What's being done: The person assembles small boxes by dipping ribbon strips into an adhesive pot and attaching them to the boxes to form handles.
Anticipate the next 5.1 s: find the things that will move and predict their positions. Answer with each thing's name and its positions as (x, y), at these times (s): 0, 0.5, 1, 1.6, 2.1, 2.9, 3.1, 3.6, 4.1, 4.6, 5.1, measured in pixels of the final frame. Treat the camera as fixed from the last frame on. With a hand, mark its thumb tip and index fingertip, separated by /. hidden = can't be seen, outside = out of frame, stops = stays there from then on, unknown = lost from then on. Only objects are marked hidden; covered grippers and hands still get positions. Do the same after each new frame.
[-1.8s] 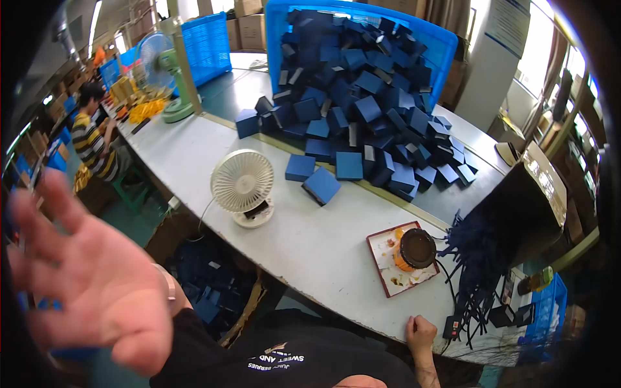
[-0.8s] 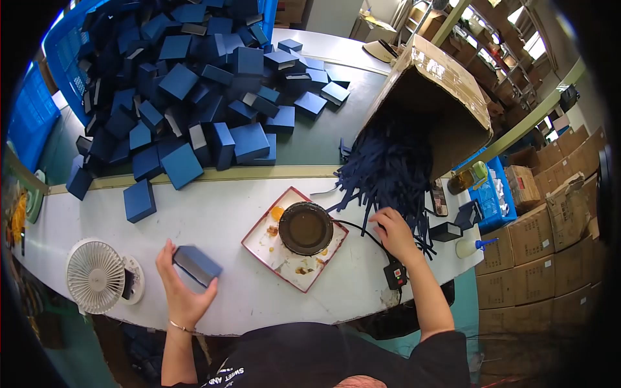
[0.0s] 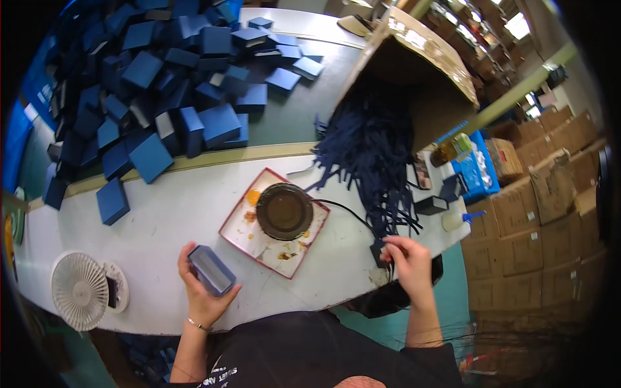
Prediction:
navy ribbon strip: (388, 260) (402, 276) (396, 261) (310, 307) (300, 313) (306, 307) (303, 301) (295, 295) (323, 271) stops
left hand: (238, 288)/(185, 249) (207, 309)/(209, 306) (233, 313)/(239, 314) (301, 311)/(301, 292) (291, 301)/(295, 296) (282, 309)/(280, 303) (290, 306)/(287, 292) (281, 312)/(261, 279) (244, 282)/(193, 246) (247, 281)/(192, 246) (259, 286)/(197, 246)
right hand: (393, 248)/(390, 240) (417, 252)/(411, 256) (396, 251)/(390, 259) (314, 283)/(304, 304) (303, 291)/(298, 307) (308, 280)/(302, 304) (307, 279)/(298, 297) (301, 297)/(299, 294) (315, 235)/(314, 241) (311, 229)/(311, 237) (312, 233)/(314, 241)

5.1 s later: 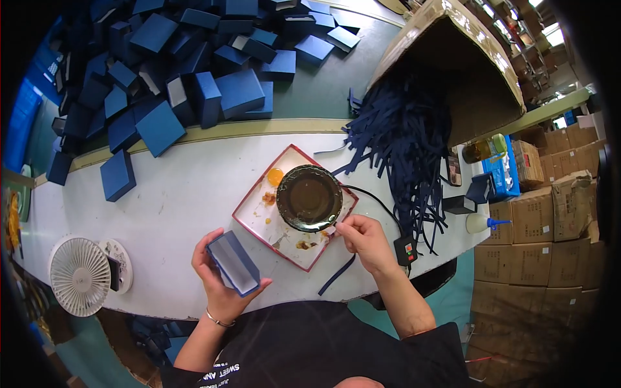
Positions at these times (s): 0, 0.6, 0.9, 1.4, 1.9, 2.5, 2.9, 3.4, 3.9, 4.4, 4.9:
small blue open-ended box: (234, 263) (271, 270) (270, 275) (273, 280) (256, 270) (266, 277) (271, 272) (274, 273) (276, 274) (287, 278) (284, 278)
navy ribbon strip: (343, 269) (317, 290) (321, 292) (319, 302) (330, 276) (337, 275) (338, 259) (338, 257) (339, 260) (327, 296) (330, 289)
left hand: (274, 281)/(206, 235) (288, 282)/(294, 265) (287, 285)/(300, 280) (285, 294)/(301, 291) (272, 282)/(257, 250) (276, 289)/(263, 255) (281, 287)/(269, 249) (282, 287)/(273, 249) (284, 289)/(274, 250) (295, 292)/(291, 260) (286, 289)/(303, 279)
right hand: (338, 226)/(339, 235) (303, 288)/(312, 288) (303, 291)/(312, 290) (301, 299)/(307, 294) (369, 276)/(370, 270) (369, 236)/(362, 237) (340, 226)/(336, 232) (336, 221)/(338, 230) (336, 223)/(341, 234) (317, 278)/(321, 276) (316, 279)/(322, 277)

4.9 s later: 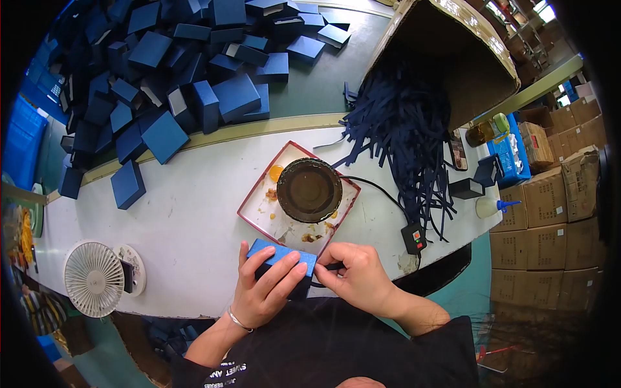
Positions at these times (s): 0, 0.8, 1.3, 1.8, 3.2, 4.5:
small blue open-ended box: (284, 267) (291, 276) (228, 268) (210, 246) (223, 251) (259, 253)
navy ribbon strip: (329, 275) (329, 285) (243, 240) (185, 240) hidden (243, 268)
navy ribbon strip: hidden hidden hidden (402, 198) (364, 253) (349, 242)
left hand: (290, 279)/(303, 266) (299, 297)/(303, 274) (262, 285)/(205, 260) (227, 288)/(199, 292) (246, 281)/(218, 221) (292, 278)/(251, 222)
right hand: (317, 267)/(323, 265) (314, 283)/(325, 283) (364, 229)/(367, 218) (403, 213)/(404, 210) (344, 214)/(344, 220) (336, 234)/(341, 239)

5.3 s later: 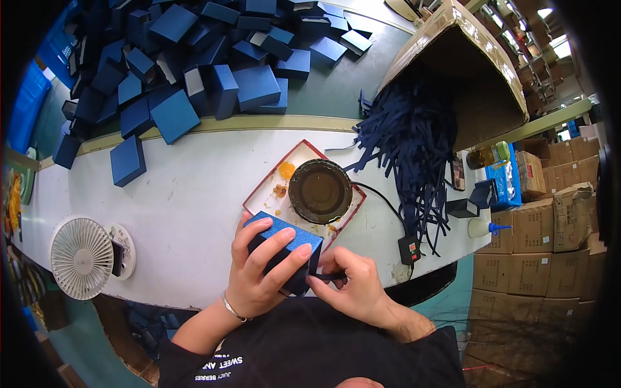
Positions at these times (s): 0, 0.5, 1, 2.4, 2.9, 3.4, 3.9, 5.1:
small blue open-ended box: (288, 252) (286, 251) (264, 246) (283, 252) (289, 253) (295, 254) (296, 259) (262, 270)
navy ribbon strip: (331, 277) (329, 276) (344, 258) (339, 254) (339, 253) (339, 282) (336, 272) (309, 262)
left hand: (304, 269)/(312, 253) (303, 269)/(304, 242) (291, 264)/(265, 222) (302, 273)/(283, 230) unknown
right hand: (313, 276)/(324, 274) (309, 284)/(315, 267) (396, 255)/(399, 251) (347, 213)/(347, 223) (345, 213)/(352, 224) (334, 251)/(338, 254) (319, 260)/(328, 262) (334, 273)/(337, 255)

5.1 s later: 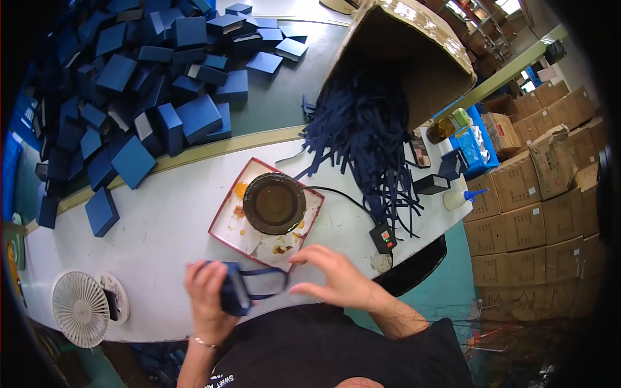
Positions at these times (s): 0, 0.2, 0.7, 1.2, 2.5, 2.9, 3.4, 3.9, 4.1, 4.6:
small blue open-ended box: (231, 288) (166, 290) (146, 307) stops
small blue open-ended box: (102, 211) (102, 211) (102, 211) (136, 220) (181, 261) (181, 261) (216, 272) (217, 270) (216, 270) (228, 265)
navy ribbon strip: (272, 294) (199, 261) (129, 289) stops
navy ribbon strip: (278, 273) (201, 264) (169, 264) stops
navy ribbon strip: hidden (375, 212) (401, 203) (402, 227) (304, 272) (313, 263) (319, 256) (318, 258) (318, 258) (304, 257)
left hand: (248, 300)/(219, 268) (189, 307)/(148, 270) (136, 243)/(91, 207) (149, 238)/(114, 198) (280, 313)/(275, 298) (201, 297)/(180, 235) (248, 294)/(201, 245) (248, 293)/(203, 242) (251, 293)/(197, 241) (261, 281)/(213, 236)
right hand: (300, 278)/(300, 261) (374, 218)/(379, 216) (401, 192)/(403, 194) (406, 223)/(403, 219) (305, 273)/(301, 275) (317, 242)/(316, 245) (308, 223)/(307, 229) (304, 220)/(308, 228) (303, 220)/(310, 228) (304, 242)/(309, 246)

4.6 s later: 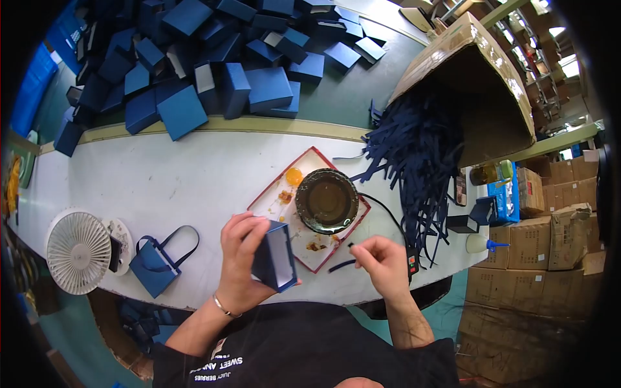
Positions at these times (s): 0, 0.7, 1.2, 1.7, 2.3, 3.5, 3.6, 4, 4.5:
small blue open-ended box: (275, 256) (285, 264) (292, 271) (298, 279) (273, 273) (282, 269) (283, 268) (284, 267) (288, 267)
navy ribbon strip: (344, 264) (329, 286) (330, 291) (333, 282) (348, 286) (345, 267) (345, 266) (345, 265) (345, 271)
left hand: (297, 277)/(267, 222) (292, 276)/(313, 269) (303, 287)/(301, 254) (304, 295)/(306, 256) (283, 286)/(277, 243) (288, 285)/(285, 244) (288, 284)/(285, 243) (288, 284)/(287, 242) (292, 284)/(291, 242)
right hand: (349, 249)/(352, 254) (310, 285)/(321, 286) (309, 288)/(322, 290) (311, 298)/(322, 296) (382, 292)/(385, 286) (356, 229)/(354, 236) (355, 227)/(352, 235) (351, 226)/(351, 236) (353, 235)/(353, 244)

